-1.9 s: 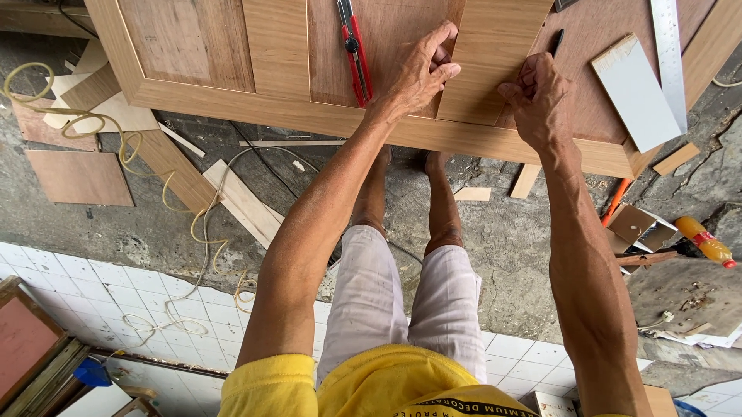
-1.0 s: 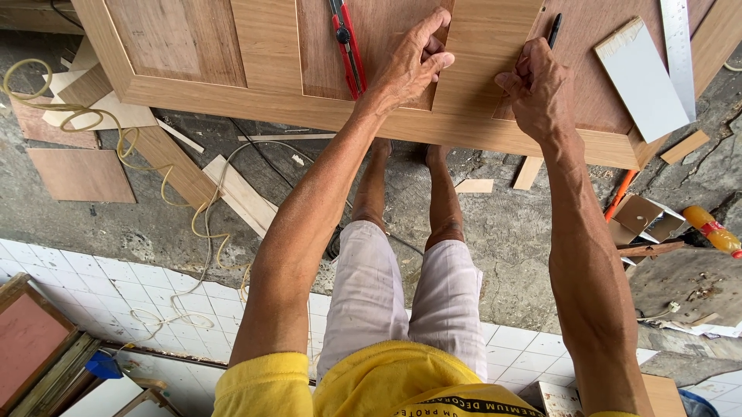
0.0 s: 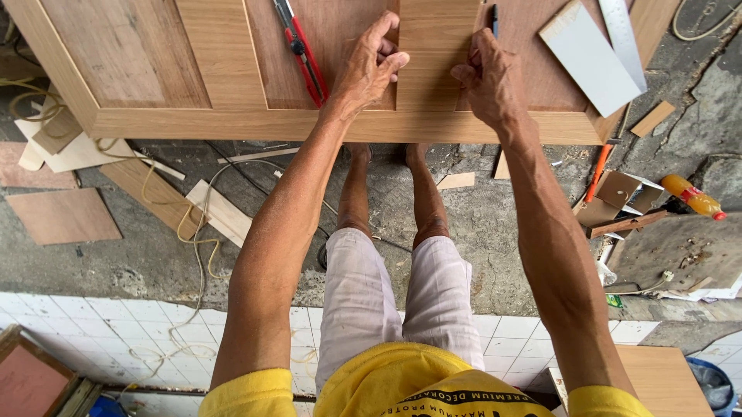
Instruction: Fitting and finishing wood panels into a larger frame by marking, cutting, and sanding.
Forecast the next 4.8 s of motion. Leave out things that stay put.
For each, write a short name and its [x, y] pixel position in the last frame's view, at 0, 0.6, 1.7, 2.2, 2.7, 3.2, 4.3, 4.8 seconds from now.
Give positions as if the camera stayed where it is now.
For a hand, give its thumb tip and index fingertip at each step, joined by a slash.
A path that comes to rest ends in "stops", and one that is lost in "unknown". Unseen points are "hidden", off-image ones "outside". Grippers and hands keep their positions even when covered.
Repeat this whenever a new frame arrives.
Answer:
wood-grain laminate strip: [437, 29] [435, 8] [441, 13] [432, 15] [431, 14] [430, 13] [433, 12] [433, 18]
left hand: [404, 56]/[403, 33] [404, 60]/[401, 51] [406, 64]/[394, 55] [397, 58]/[392, 48] [394, 51]/[397, 30] [427, 109]/[432, 32] [291, 118]/[274, 106] [396, 88]/[388, 10]
right hand: [460, 65]/[471, 65] [468, 69]/[471, 63] [524, 29]/outside unknown

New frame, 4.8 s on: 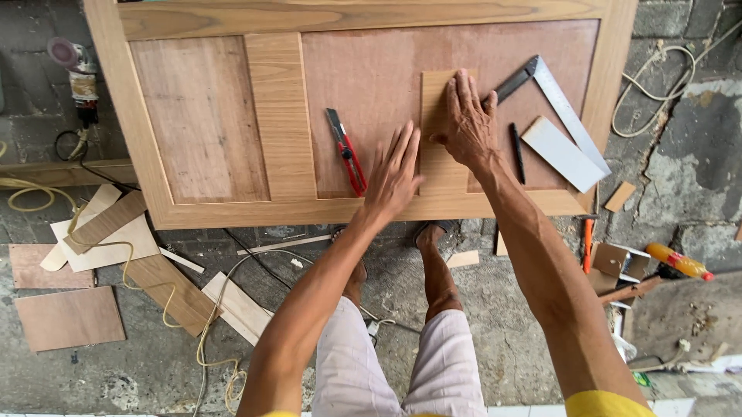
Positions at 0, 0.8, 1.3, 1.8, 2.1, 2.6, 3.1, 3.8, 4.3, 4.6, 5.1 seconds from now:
wide wood-grain laminate piece: hidden outside outside outside outside outside [449, 160] [428, 133] [421, 77] [422, 77] [416, 87]
black pen: [517, 153] [517, 153] [517, 153] [517, 153] [517, 153] [517, 153] [517, 153] [517, 137] [549, 127] [565, 88] [480, 26]
left hand: [422, 180]/[418, 130] [430, 166]/[436, 96] [436, 124]/[441, 93] [448, 131]/[447, 92] [450, 125]/[451, 84] [488, 96]/[460, 83] [449, 169]/[422, 152] [433, 146]/[409, 137] [427, 94]/[420, 89] [425, 95]/[409, 77] [421, 107]/[407, 84]
right hand: [431, 138]/[452, 80] [515, 207]/[523, 177] [694, 124]/[698, 148] outside outside outside [522, 174]/[526, 159] [526, 145]/[520, 144] [550, 134]/[553, 131] [564, 93]/[552, 112] [462, 49]/[459, 49]

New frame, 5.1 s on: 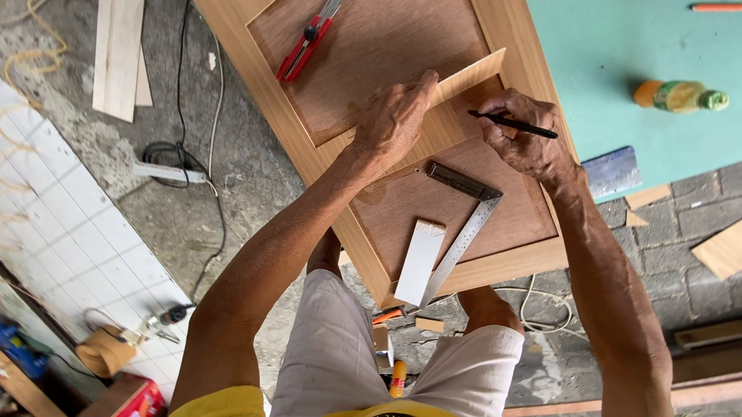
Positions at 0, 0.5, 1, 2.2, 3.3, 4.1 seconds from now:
wide wood-grain laminate piece: [436, 90] [440, 86] [443, 87] [429, 90] [372, 45] [364, 28]
red utility knife: [311, 35] [311, 35] [311, 35] [311, 35] [311, 35] [310, 13]
metal try square: [475, 225] [475, 225] [475, 225] [477, 221] [503, 210] [439, 99]
black pen: [514, 124] [494, 114] [492, 114] [510, 209] [491, 247] [447, 147]
left hand: [416, 107]/[430, 76] [411, 105]/[434, 72] [411, 106]/[434, 70] [411, 93]/[402, 96] [354, 23]/[360, 21] [305, 29]/[297, 1]
right hand: [483, 118]/[483, 113] [467, 109]/[459, 104] [464, 110]/[457, 102] [502, 200]/[506, 198] [470, 231]/[486, 223] [431, 135]/[439, 103]

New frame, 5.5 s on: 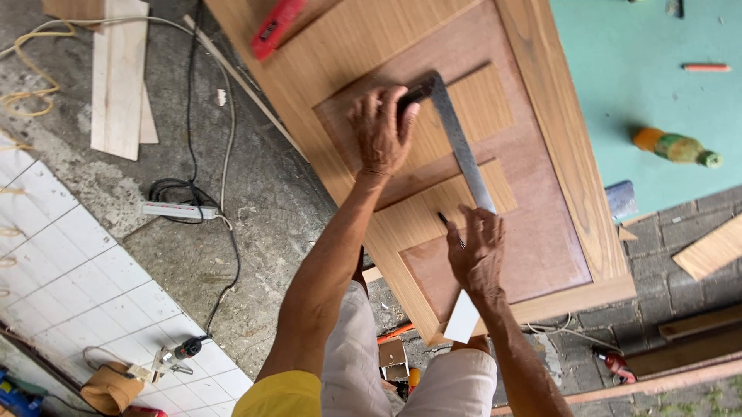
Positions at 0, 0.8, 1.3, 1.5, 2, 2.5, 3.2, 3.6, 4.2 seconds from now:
red utility knife: [282, 21] outside [495, 187] [496, 185] [503, 147] [500, 132] [523, 142] [471, 131] [466, 126]
left hand: [415, 105]/[405, 87] [409, 106]/[403, 88] [418, 101]/[410, 82] [420, 102]/[411, 84] [419, 105]/[411, 87] [442, 137]/[438, 94] [434, 167]/[454, 124] [427, 163]/[446, 120] [437, 168]/[453, 119]
right hand: [450, 222]/[460, 205] [308, 19]/outside [471, 190]/[493, 188] [477, 188]/[491, 190] [468, 160]/[493, 168] [460, 152]/[491, 155] [510, 146]/[513, 151] [463, 144]/[481, 131] [458, 140]/[480, 117]

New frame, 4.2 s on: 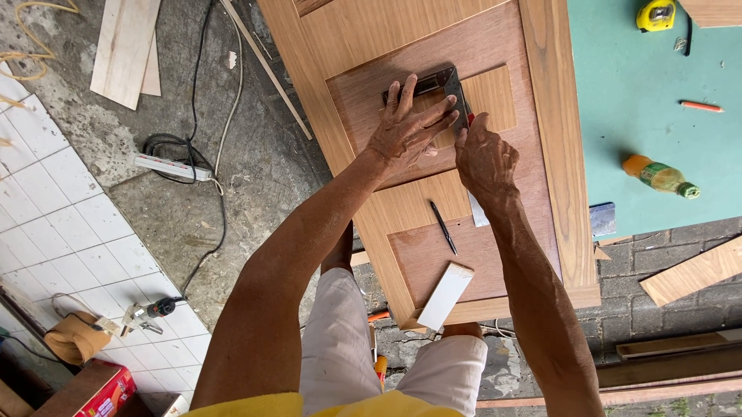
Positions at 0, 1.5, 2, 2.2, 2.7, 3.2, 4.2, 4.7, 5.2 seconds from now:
red utility knife: [471, 120] [468, 123] [478, 143] [481, 167] [477, 123] [473, 118] [479, 119] [476, 135] [488, 178]
left hand: [436, 158]/[459, 113] [444, 141]/[461, 111] [436, 155]/[462, 112] [435, 160]/[460, 114] [437, 136]/[461, 113] [439, 126]/[462, 113] [440, 142]/[464, 113] [438, 150]/[461, 113] [436, 156]/[462, 112]
right hand: [461, 134]/[484, 115] [459, 130]/[476, 132] [471, 153]/[482, 157] [475, 183]/[496, 165] [470, 137]/[480, 142] [463, 124]/[476, 131] [468, 127]/[482, 130] [464, 146]/[490, 122] [480, 188]/[503, 173]

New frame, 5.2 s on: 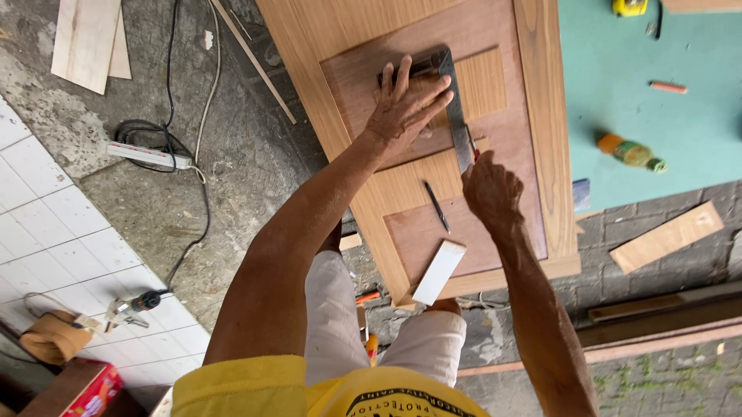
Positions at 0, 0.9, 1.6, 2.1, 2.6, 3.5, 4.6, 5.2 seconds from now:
wide wood-grain laminate piece: [449, 90] [449, 90] [445, 91] [445, 93] [414, 112] [396, 174] [411, 94] [411, 94]
small laminate offcut: hidden hidden [484, 83] [484, 83] [484, 83] [484, 83] [472, 72] [486, 156]
red utility knife: [477, 158] [467, 129] [535, 223] [522, 273] [508, 273] [589, 263] [520, 237] [536, 245]
metal try square: [454, 104] [450, 97] [581, 177] [536, 236] [514, 238] [607, 234] [597, 162] [597, 162]
left hand: [426, 137]/[452, 93] [428, 141]/[395, 78] [414, 139]/[390, 65] [403, 144]/[405, 76] [403, 135]/[398, 95] [385, 199]/[373, 180] [486, 97]/[464, 36] [491, 149]/[470, 136]
right hand: [470, 168]/[491, 153] [450, 142]/[471, 135] [519, 209]/[530, 212] [511, 264]/[523, 267] [496, 269]/[512, 263] [575, 260]/[585, 262] [497, 239]/[524, 226] [496, 190]/[492, 196]

